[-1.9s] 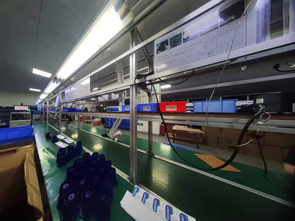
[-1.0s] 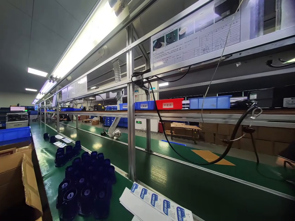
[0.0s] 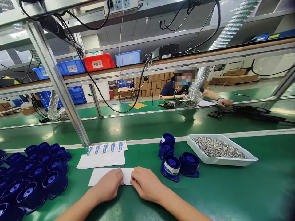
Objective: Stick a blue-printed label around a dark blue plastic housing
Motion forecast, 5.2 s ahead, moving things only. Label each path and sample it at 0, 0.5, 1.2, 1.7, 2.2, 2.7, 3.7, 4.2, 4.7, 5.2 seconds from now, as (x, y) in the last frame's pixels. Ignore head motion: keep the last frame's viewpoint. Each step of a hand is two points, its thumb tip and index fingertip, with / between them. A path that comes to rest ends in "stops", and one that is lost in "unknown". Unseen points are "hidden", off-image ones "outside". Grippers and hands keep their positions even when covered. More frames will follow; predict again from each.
white backing sheet of blue-printed labels: (115, 177) (122, 180) (122, 180) (122, 180) (122, 180) (122, 179) (122, 178) stops
left hand: (119, 183)/(121, 186) (119, 188)/(119, 192) (111, 189)/(109, 191) (110, 189)/(110, 191) (109, 188)/(108, 189) (99, 188)/(101, 188) (95, 185)/(96, 184) (100, 185)/(99, 186) (96, 183)/(97, 182) (105, 180)/(104, 183)

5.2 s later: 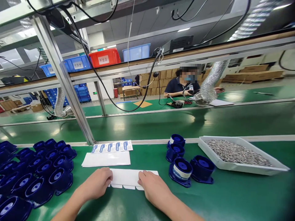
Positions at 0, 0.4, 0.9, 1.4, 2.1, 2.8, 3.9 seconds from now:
white backing sheet of blue-printed labels: (128, 178) (133, 175) (131, 175) (131, 176) (127, 175) (128, 170) (113, 161)
blue-printed label: hidden hidden hidden hidden hidden (152, 173) (134, 158)
left hand: (109, 180)/(109, 184) (117, 180)/(113, 183) (117, 180)/(114, 183) (114, 181)/(112, 183) (103, 177)/(105, 176) (108, 167)/(110, 160) (99, 159)/(100, 154)
right hand: (143, 181)/(141, 182) (150, 181)/(152, 182) (151, 176)/(151, 178) (151, 176)/(152, 179) (151, 175)/(153, 179) (148, 163)/(154, 167) (167, 146)/(170, 133)

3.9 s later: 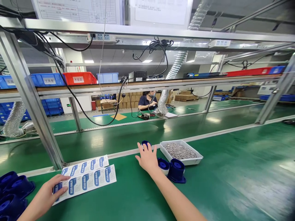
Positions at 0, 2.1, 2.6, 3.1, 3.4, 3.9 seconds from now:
white backing sheet of blue-printed labels: (85, 183) hidden hidden (95, 185) stops
blue-printed label: (109, 174) hidden hidden (115, 176) stops

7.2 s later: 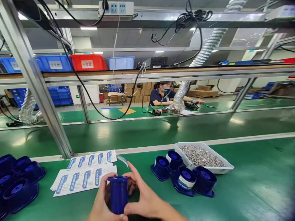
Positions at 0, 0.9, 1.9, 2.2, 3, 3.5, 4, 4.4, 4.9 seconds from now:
dark blue plastic housing: (118, 194) (114, 186) (111, 188) stops
blue-printed label: (123, 160) (130, 167) (127, 180) (123, 190) (122, 194) (121, 193) stops
left hand: (126, 220)/(113, 176) (118, 197)/(110, 172) (113, 199)/(111, 173) (115, 198)/(111, 172) (115, 202)/(112, 173) stops
right hand: (125, 214)/(128, 163) (138, 172)/(136, 171) (131, 179)/(133, 183) (125, 185)/(130, 192) (125, 190)/(129, 196) (123, 190)/(128, 195) (122, 189)/(128, 195) stops

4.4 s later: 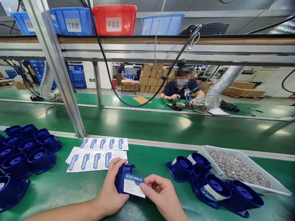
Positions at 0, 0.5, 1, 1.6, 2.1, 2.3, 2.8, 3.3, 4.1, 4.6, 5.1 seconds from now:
dark blue plastic housing: (124, 179) (124, 179) (124, 179) (124, 179) (124, 179) (124, 179) (124, 179) (124, 179) (124, 179) (124, 180) (131, 186)
blue-printed label: (135, 185) (134, 185) (135, 185) (135, 184) (134, 184) (134, 184) (134, 184) (134, 184) (134, 184) (134, 185) (140, 195)
left hand: (125, 190)/(126, 162) (125, 190)/(127, 163) (125, 189)/(127, 162) (125, 189)/(126, 162) (125, 190)/(126, 163) (125, 189)/(126, 162) (125, 190)/(127, 162) (125, 190)/(126, 162) (126, 189)/(126, 162) (126, 190)/(126, 164) (132, 192)/(136, 175)
right hand: (138, 182)/(142, 188) (138, 182)/(142, 188) (138, 182)/(143, 189) (138, 183)/(142, 189) (138, 182)/(141, 189) (138, 182)/(141, 188) (138, 181)/(142, 189) (138, 181)/(142, 189) (137, 183)/(142, 189) (142, 177)/(144, 181) (133, 184)/(134, 168)

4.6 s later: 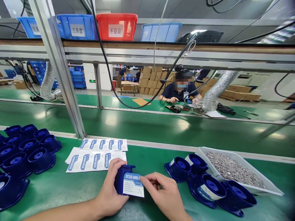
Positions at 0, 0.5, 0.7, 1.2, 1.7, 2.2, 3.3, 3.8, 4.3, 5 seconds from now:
dark blue plastic housing: (124, 180) (131, 186) (130, 185) (132, 185) (132, 185) (128, 172) (132, 177) (132, 181) stops
blue-printed label: (133, 185) (139, 194) (137, 192) (137, 191) (138, 191) (131, 173) (136, 177) (136, 183) stops
left hand: (126, 190)/(126, 164) (131, 192)/(136, 175) (131, 192)/(136, 173) (131, 190)/(136, 173) (133, 190)/(137, 172) (131, 181)/(122, 158) (128, 185)/(126, 161) (128, 187)/(128, 169) (129, 192)/(127, 177) (131, 192)/(128, 174)
right hand: (141, 177)/(143, 181) (132, 184)/(133, 168) (130, 189)/(132, 168) (129, 194)/(133, 170) (131, 185)/(133, 168) (128, 213)/(139, 161) (136, 194)/(136, 170) (136, 195)/(135, 172) (136, 192)/(138, 182) (139, 207)/(134, 173)

